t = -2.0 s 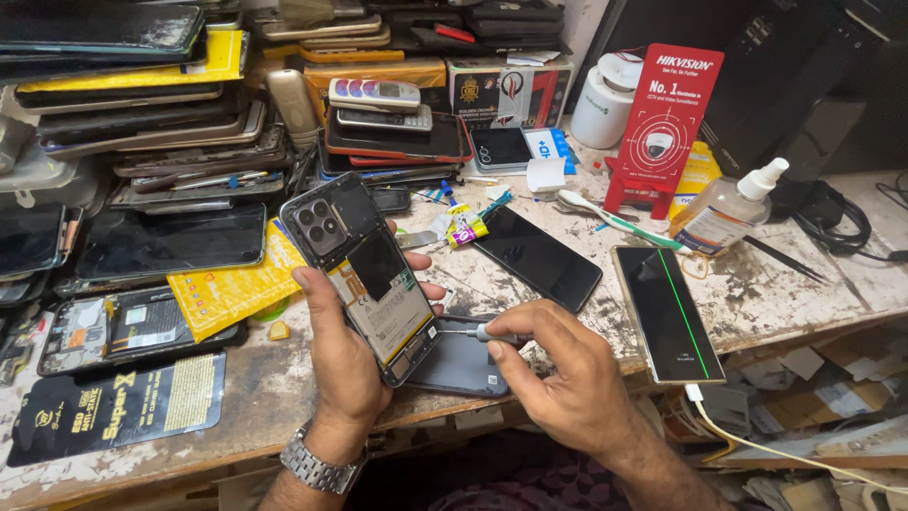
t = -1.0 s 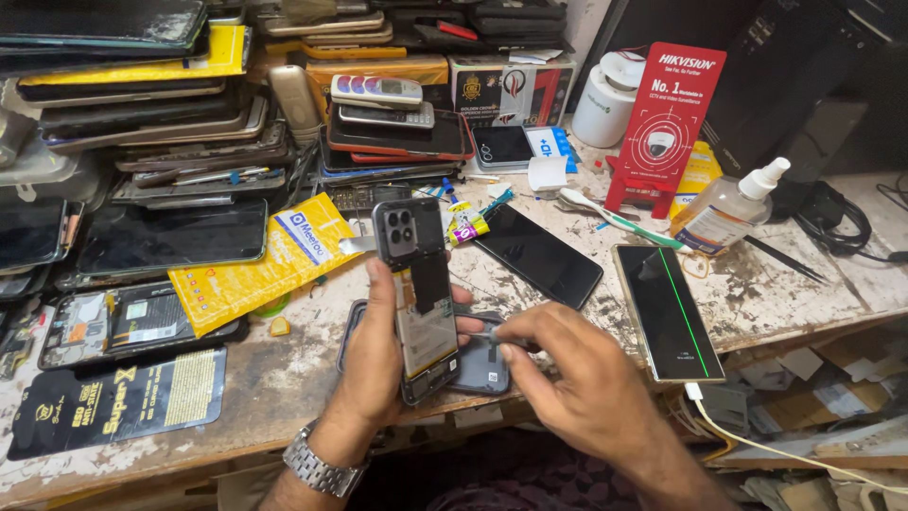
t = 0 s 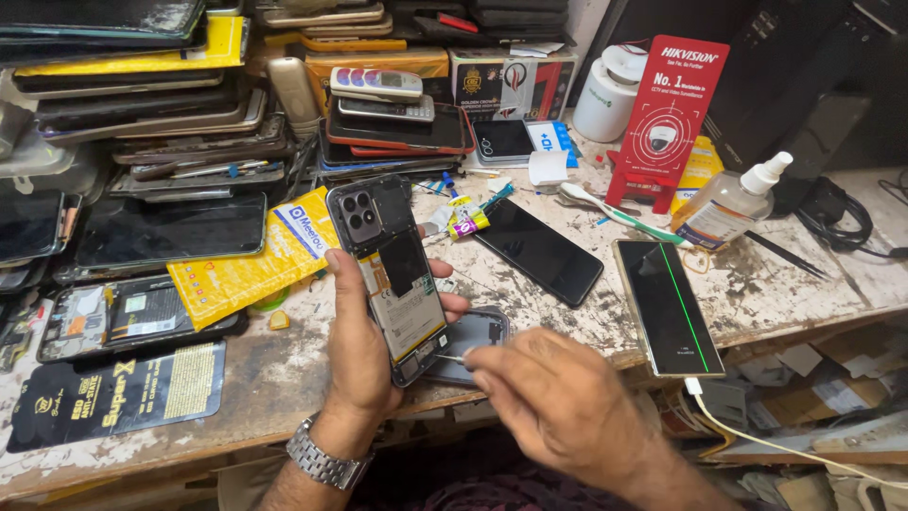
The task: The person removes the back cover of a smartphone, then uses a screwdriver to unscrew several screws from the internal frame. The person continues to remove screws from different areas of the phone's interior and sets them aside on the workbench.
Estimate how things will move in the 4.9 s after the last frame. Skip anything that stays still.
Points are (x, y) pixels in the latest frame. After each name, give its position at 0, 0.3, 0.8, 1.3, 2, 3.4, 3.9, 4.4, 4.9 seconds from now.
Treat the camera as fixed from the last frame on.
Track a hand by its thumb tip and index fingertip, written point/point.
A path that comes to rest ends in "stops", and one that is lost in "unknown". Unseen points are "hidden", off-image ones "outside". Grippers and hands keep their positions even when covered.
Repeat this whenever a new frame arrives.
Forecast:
smartphone with exposed battery and internals: (390, 280) (388, 274) (385, 274) (385, 273) (381, 273) (383, 270) (384, 268) (379, 267) (380, 254)
small silver precision screwdriver: (471, 362) (471, 353) (473, 349) (482, 350) (494, 342) (478, 350) (482, 344) (474, 356) (455, 342)
left hand: (327, 254)/(418, 231) (322, 251)/(415, 228) (322, 247)/(414, 225) (326, 248)/(415, 228) (319, 248)/(411, 226) (322, 245)/(413, 222) (324, 243)/(415, 218) (316, 245)/(409, 220) (320, 233)/(409, 208)
right hand: (483, 378)/(479, 355) (489, 377)/(479, 348) (490, 373)/(483, 345) (488, 369)/(493, 337) (506, 363)/(503, 339) (484, 355)/(480, 332) (489, 360)/(487, 336) (485, 371)/(484, 349) (475, 372)/(474, 350)

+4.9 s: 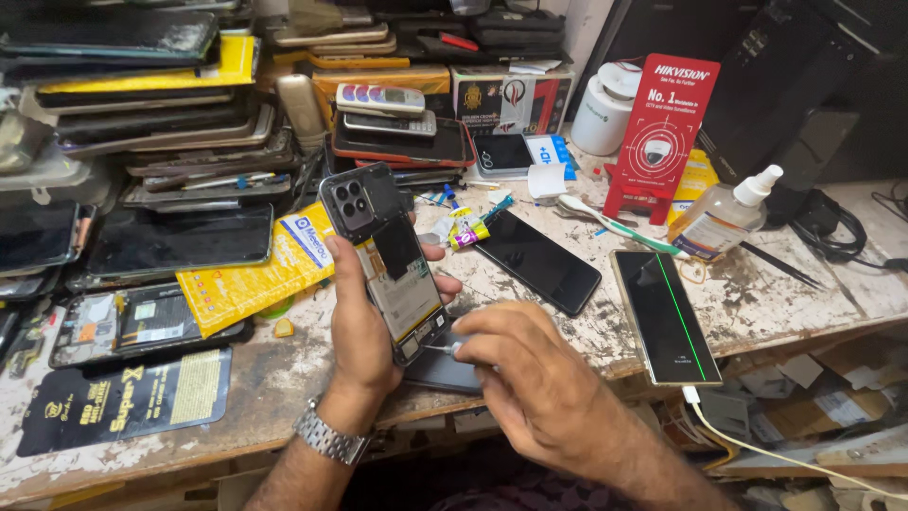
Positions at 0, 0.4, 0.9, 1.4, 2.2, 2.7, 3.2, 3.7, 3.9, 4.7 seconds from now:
smartphone with exposed battery and internals: (384, 264) (395, 245) (393, 249) (392, 248) (416, 302) (408, 292) (409, 289) (406, 286) (406, 286) (393, 278)
small silver precision screwdriver: (458, 349) (472, 328) (467, 328) (481, 324) (503, 360) (477, 372) stops
left hand: (327, 244)/(413, 220) (341, 222)/(422, 204) (340, 226)/(419, 206) (341, 224)/(418, 209) (360, 262)/(448, 269) (345, 257)/(439, 249) (345, 254)/(443, 250) (341, 257)/(439, 239) (344, 258)/(437, 239) (322, 249)/(421, 227)
right hand: (478, 379)/(476, 358) (480, 326)/(476, 304) (478, 339)/(473, 316) (499, 343)/(497, 323) (520, 380)/(520, 355) (493, 396)/(493, 372) (489, 385)/(494, 355) (488, 384)/(494, 355) (479, 382)/(492, 348) (485, 387)/(489, 351)

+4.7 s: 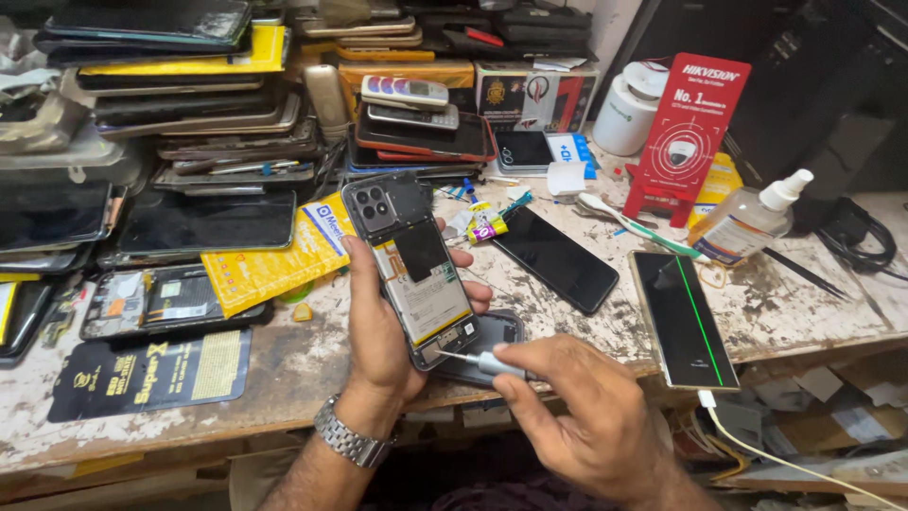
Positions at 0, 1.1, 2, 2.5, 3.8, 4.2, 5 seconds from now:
smartphone with exposed battery and internals: (411, 271) (415, 266) (416, 264) (414, 262) (429, 297) (430, 294) (426, 285)
small silver precision screwdriver: (492, 363) (474, 364) (484, 360) (491, 357) (482, 387) (478, 385) (481, 377)
left hand: (343, 240)/(441, 222) (354, 243)/(439, 217) (361, 240)/(439, 218) (361, 235)/(441, 214) (374, 260)/(463, 267) (375, 258)/(462, 262) (367, 255)/(455, 249)
right hand: (500, 383)/(506, 347) (495, 390)/(484, 354) (486, 355)/(487, 326) (489, 370)/(489, 339) (499, 405)/(496, 385) (492, 402)/(491, 379) (492, 399)/(494, 371)

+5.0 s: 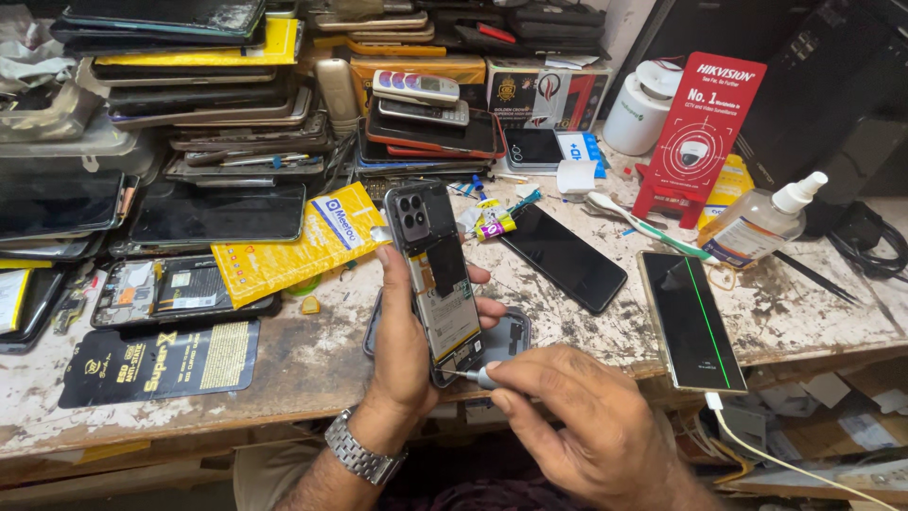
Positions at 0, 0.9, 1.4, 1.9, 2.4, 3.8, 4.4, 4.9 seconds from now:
smartphone with exposed battery and internals: (434, 282) (433, 275) (431, 273) (433, 274) (437, 306) (442, 373) stops
small silver precision screwdriver: (488, 376) (500, 362) (498, 363) (492, 360) (520, 340) (519, 335) (515, 325) (525, 324)
left hand: (376, 252)/(464, 247) (370, 246)/(457, 233) (370, 244)/(456, 232) (374, 243)/(457, 234) (376, 267)/(468, 274) (378, 299)/(480, 289) (381, 296)/(476, 285) (378, 293)/(467, 283)
right hand: (499, 398)/(501, 371) (493, 380)/(503, 329) (505, 393)/(507, 346) (510, 385)/(505, 363) (540, 363)/(529, 339) (528, 355)/(534, 331) (537, 356)/(542, 328) (517, 348)/(540, 282)

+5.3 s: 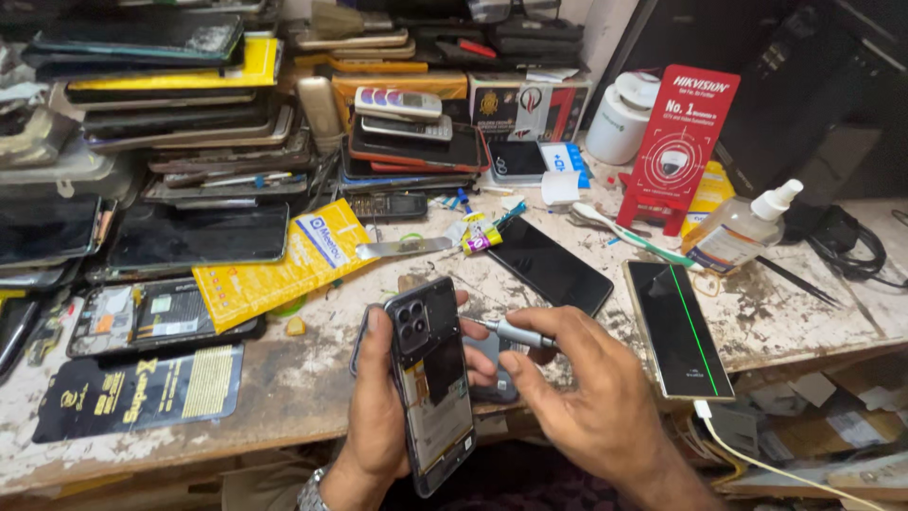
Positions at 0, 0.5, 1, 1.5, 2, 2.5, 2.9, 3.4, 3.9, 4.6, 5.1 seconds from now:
smartphone with exposed battery and internals: (430, 385) (430, 386) (435, 427) (441, 420) (443, 415) (443, 409) (441, 405) (439, 406) (445, 421) (452, 414) (452, 413)
small silver precision screwdriver: (516, 334) (514, 342) (510, 350) (506, 382) (506, 381) (511, 363) (498, 365) (499, 363) (511, 347) (475, 386) (478, 386)
left hand: (367, 310)/(460, 295) (364, 309)/(461, 299) (377, 342)/(472, 339) (375, 332)/(482, 330) (383, 334)/(477, 325) (384, 326)/(477, 319) (385, 323)/(477, 316) (379, 323)/(473, 315) (384, 338)/(482, 334) (388, 327)/(485, 321) (387, 330)/(481, 325)
right hand: (513, 358)/(522, 321) (518, 361)/(521, 334) (520, 371)/(520, 345) (515, 403)/(516, 375) (498, 402)/(505, 363) (506, 379)/(521, 334) (507, 387)/(510, 361) (511, 392)/(510, 371) (524, 377)/(519, 357) (489, 410)/(489, 385) (483, 389)/(474, 350)

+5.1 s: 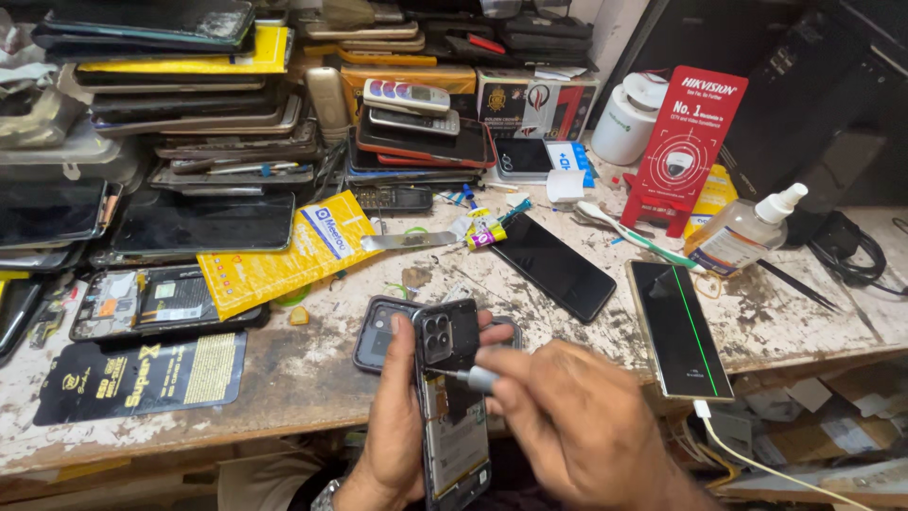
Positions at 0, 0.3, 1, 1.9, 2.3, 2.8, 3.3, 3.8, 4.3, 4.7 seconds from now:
small silver precision screwdriver: (481, 379) (471, 372) (473, 369) (532, 355) (524, 336) (534, 334) (533, 328) (527, 328) (535, 327) (530, 344)
left hand: (390, 322)/(484, 320) (381, 318)/(482, 313) (381, 314)/(482, 311) (360, 324)/(472, 313) (365, 330)/(476, 311) (380, 334)/(474, 312) (373, 331)/(468, 309) (375, 328)/(471, 308) (367, 328)/(481, 327) (373, 333)/(480, 327)
right hand: (486, 382)/(478, 342) (499, 402)/(493, 378) (478, 392)/(484, 361) (541, 372)/(553, 349) (530, 355)/(537, 332) (527, 351)/(543, 313) (527, 340)/(539, 289) (538, 330)/(534, 296) (547, 343)/(551, 327) (546, 363)/(544, 341)

